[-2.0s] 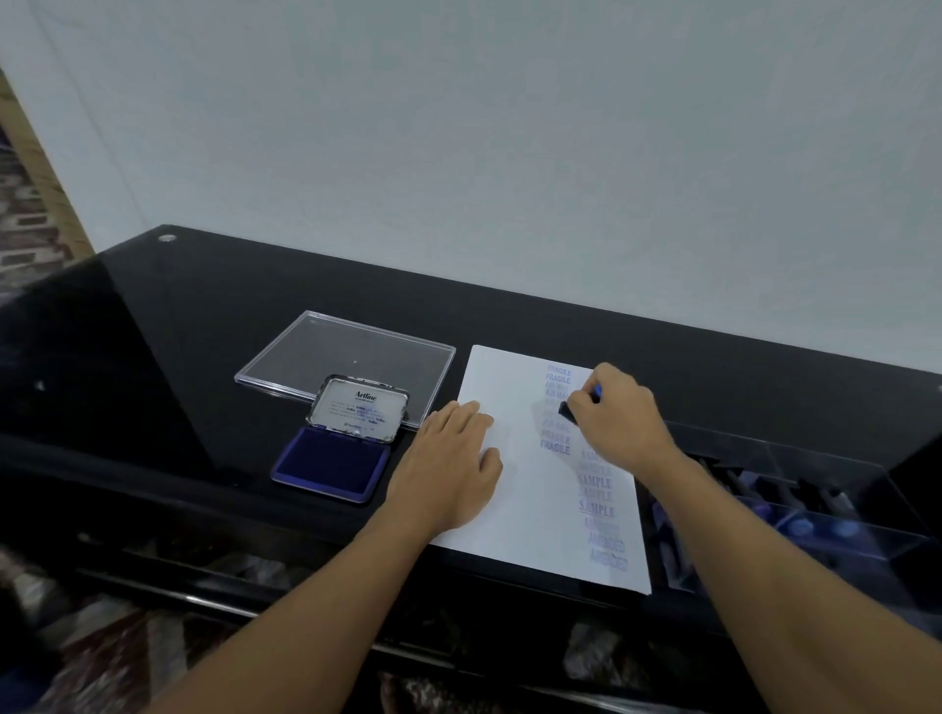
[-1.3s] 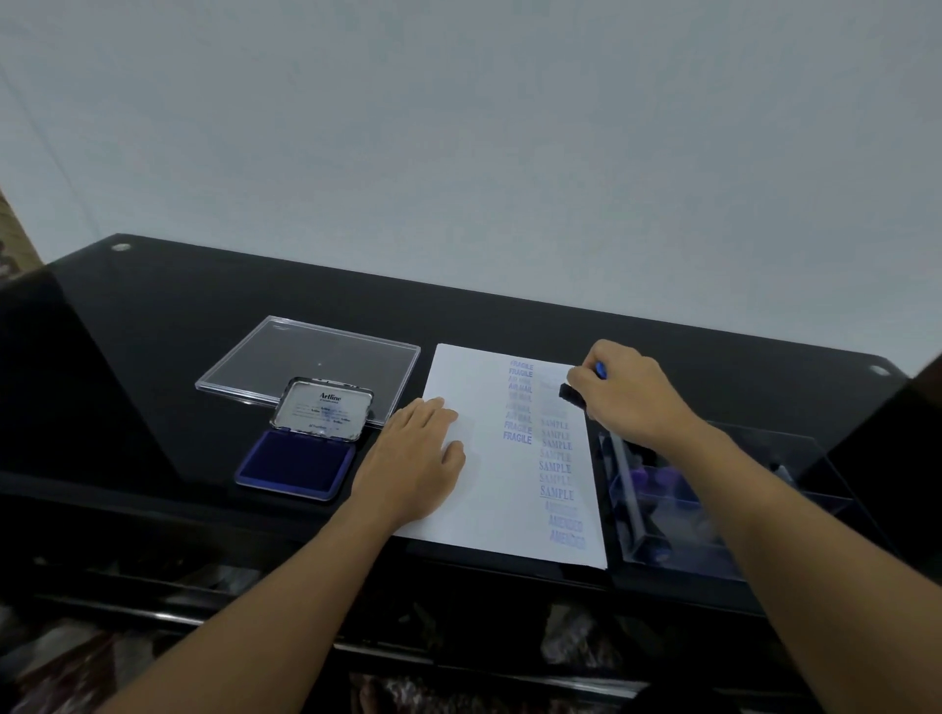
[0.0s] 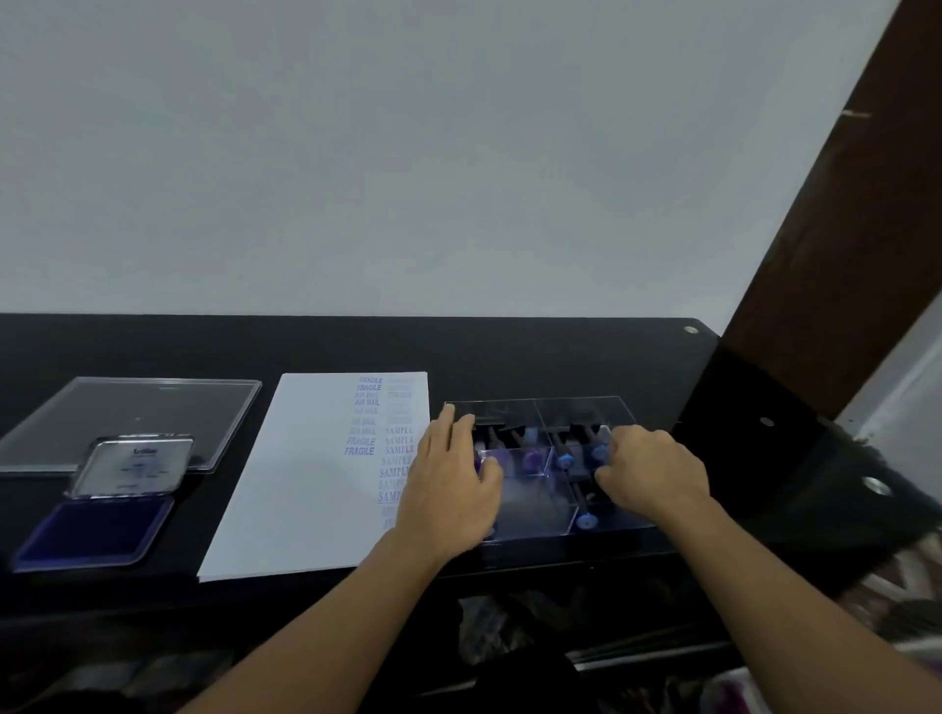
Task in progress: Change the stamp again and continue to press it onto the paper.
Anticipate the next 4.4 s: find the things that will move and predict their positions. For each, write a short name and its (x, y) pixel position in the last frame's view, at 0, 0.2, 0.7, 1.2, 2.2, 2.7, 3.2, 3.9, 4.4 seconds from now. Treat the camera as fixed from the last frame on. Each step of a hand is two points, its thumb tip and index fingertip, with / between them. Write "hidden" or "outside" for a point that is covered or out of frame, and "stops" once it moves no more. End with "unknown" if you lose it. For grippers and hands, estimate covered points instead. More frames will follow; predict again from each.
blue-handled rubber stamp: (606, 474) (601, 473) (612, 506) stops
blue-handled rubber stamp: (485, 523) (485, 523) (485, 523) (484, 521) (415, 435) (224, 436) (100, 485) hidden hidden
left hand: (490, 452)/(469, 409) (485, 449)/(464, 408) (444, 454)/(447, 453) (415, 484)/(410, 452) (269, 463)/(270, 424) (16, 500)/(23, 469) outside stops
right hand: (612, 464)/(615, 455) (601, 464)/(607, 459) (558, 440)/(559, 449) (478, 489)/(459, 510) (409, 436)/(417, 429) (196, 452)/(206, 449) (58, 491)/(78, 478) (75, 499)/(84, 497) (85, 495)/(83, 497)

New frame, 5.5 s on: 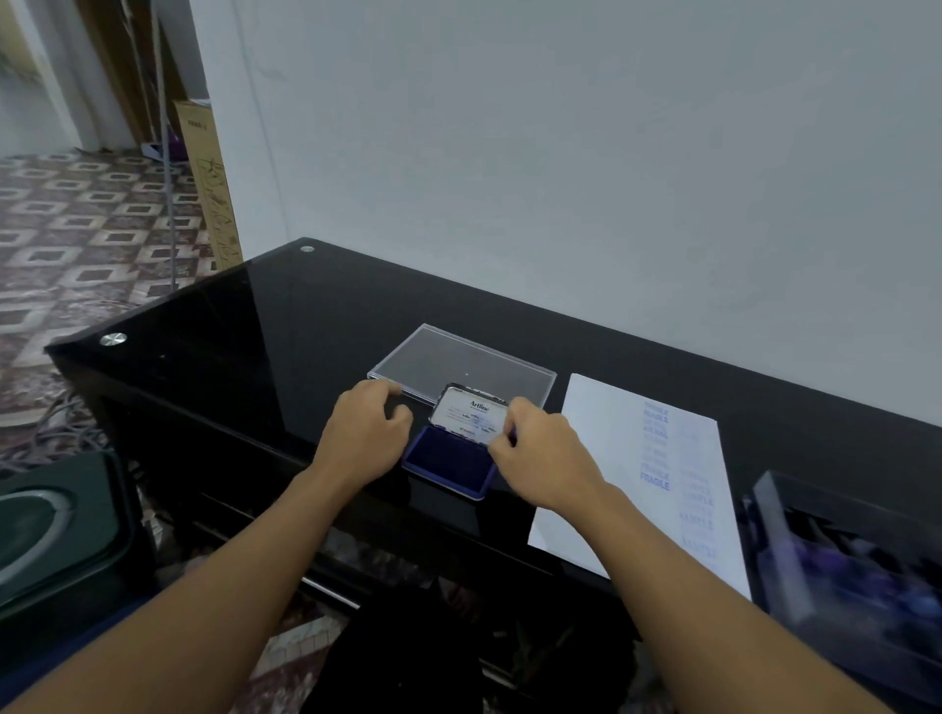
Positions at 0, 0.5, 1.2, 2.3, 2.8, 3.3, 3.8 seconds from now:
left hand: (399, 406)/(399, 387) (559, 425)/(557, 404) (590, 479)/(587, 448) stops
right hand: (497, 429)/(511, 436) (666, 470)/(682, 482) (675, 476)/(690, 484) (662, 468)/(670, 474) (663, 465)/(670, 469) (666, 464)/(674, 470) (658, 462)/(665, 471)

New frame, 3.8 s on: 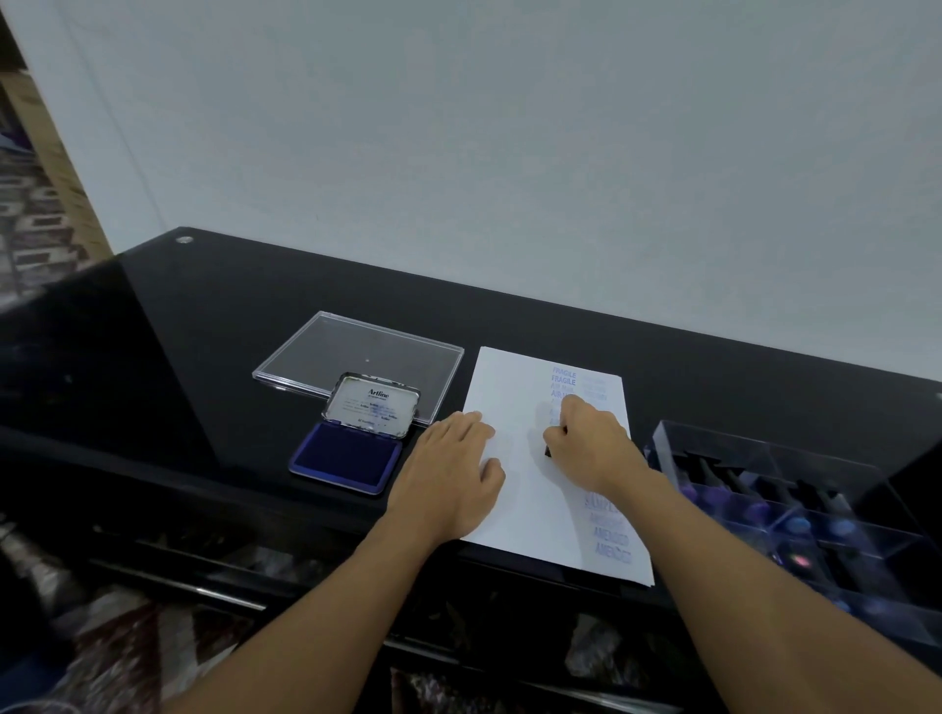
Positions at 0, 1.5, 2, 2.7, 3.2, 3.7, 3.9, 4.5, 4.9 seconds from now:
blue-handled rubber stamp: (555, 445) (586, 385) (423, 406) (352, 432) hidden hidden hidden hidden (394, 431)
left hand: (493, 453)/(492, 424) (416, 417)/(419, 391) (281, 410)/(283, 390) (274, 423)/(263, 394) (276, 422)/(264, 395) (272, 423)/(262, 394) (272, 422)/(262, 393) (272, 422)/(262, 393) (264, 408)/(268, 398)
right hand: (559, 427)/(565, 435) (586, 371)/(598, 383) (414, 404)/(430, 411) (342, 424)/(355, 426) (344, 418)/(353, 421) (344, 425)/(349, 425) (344, 417)/(349, 420) (343, 417)/(349, 417) (380, 424)/(391, 433)

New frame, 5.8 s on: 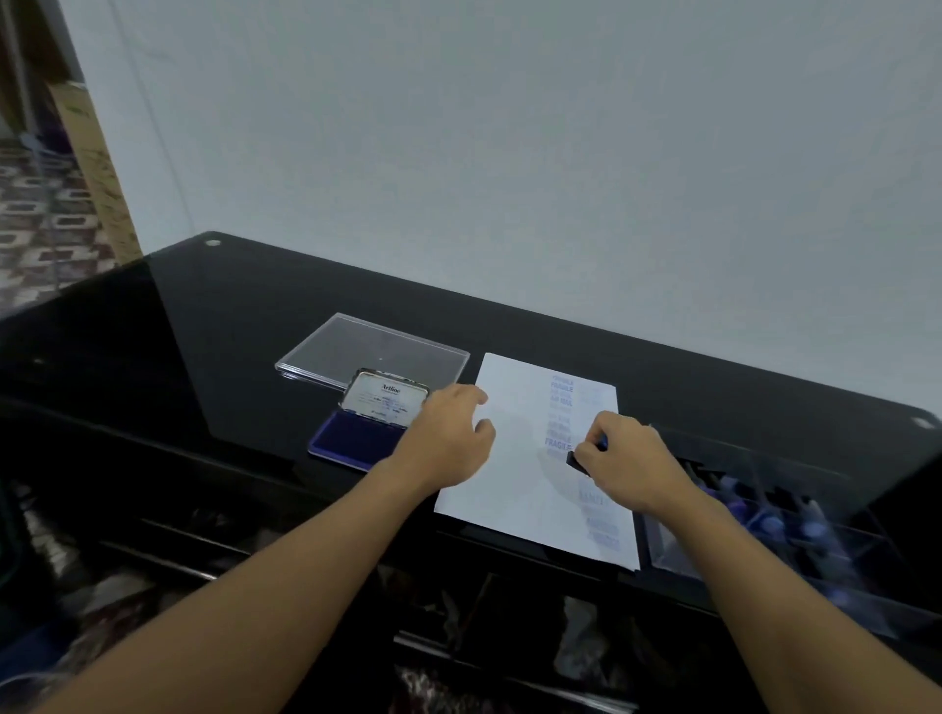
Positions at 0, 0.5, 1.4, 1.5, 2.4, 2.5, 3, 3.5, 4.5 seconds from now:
blue-handled rubber stamp: (584, 455) (574, 453) (553, 453) (552, 454) (554, 450) (555, 450) (555, 448) (551, 453) (612, 385)
left hand: (482, 417)/(482, 393) (490, 447)/(490, 423) stops
right hand: (583, 442)/(594, 454) (572, 443)/(584, 451) (557, 442)/(566, 447) (559, 441)/(567, 446) (564, 442)/(569, 445) (564, 444)/(569, 448) (563, 439)/(567, 442) (559, 440)/(567, 446) (612, 370)/(620, 383)

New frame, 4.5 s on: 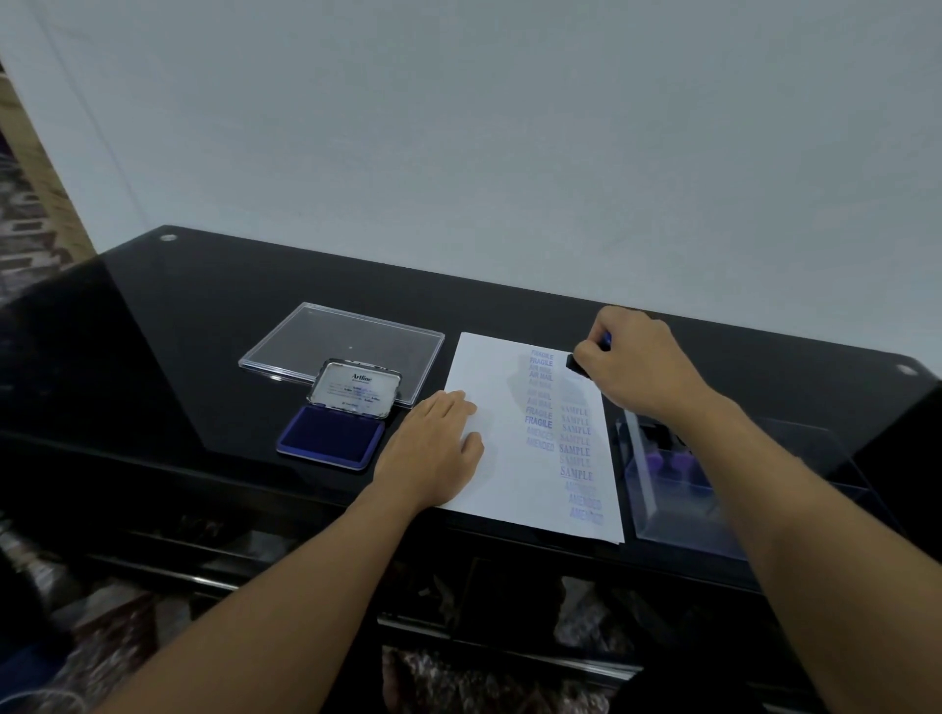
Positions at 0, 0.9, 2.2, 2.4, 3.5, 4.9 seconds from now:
left hand: (471, 430)/(471, 403) (471, 428)/(471, 397) (254, 412)/(247, 386) stops
right hand: (585, 341)/(594, 354) (586, 359)/(596, 372) (306, 412)/(315, 404) (305, 414)/(313, 405) (306, 403)/(311, 399) (309, 413)/(314, 406)

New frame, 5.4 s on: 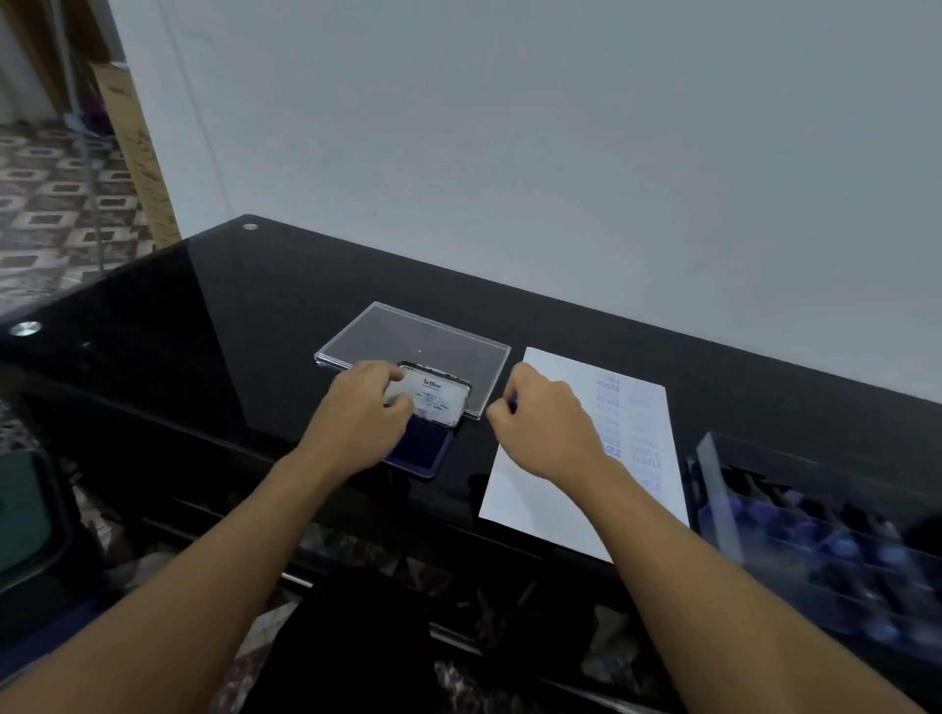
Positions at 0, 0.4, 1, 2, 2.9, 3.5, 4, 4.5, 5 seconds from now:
blue-handled rubber stamp: (509, 400) (626, 431) (618, 463) hidden hidden hidden (619, 452) (648, 440) (658, 455)
left hand: (402, 392)/(402, 373) (545, 428)/(545, 404) (548, 460)/(550, 427) stops
right hand: (502, 397)/(512, 404) (627, 423)/(641, 433) (616, 452)/(631, 459) (614, 456)/(620, 459) (613, 459)/(614, 454) (615, 455)/(616, 453) (632, 437)/(642, 447) (661, 424)/(673, 437) (664, 434)/(680, 449)

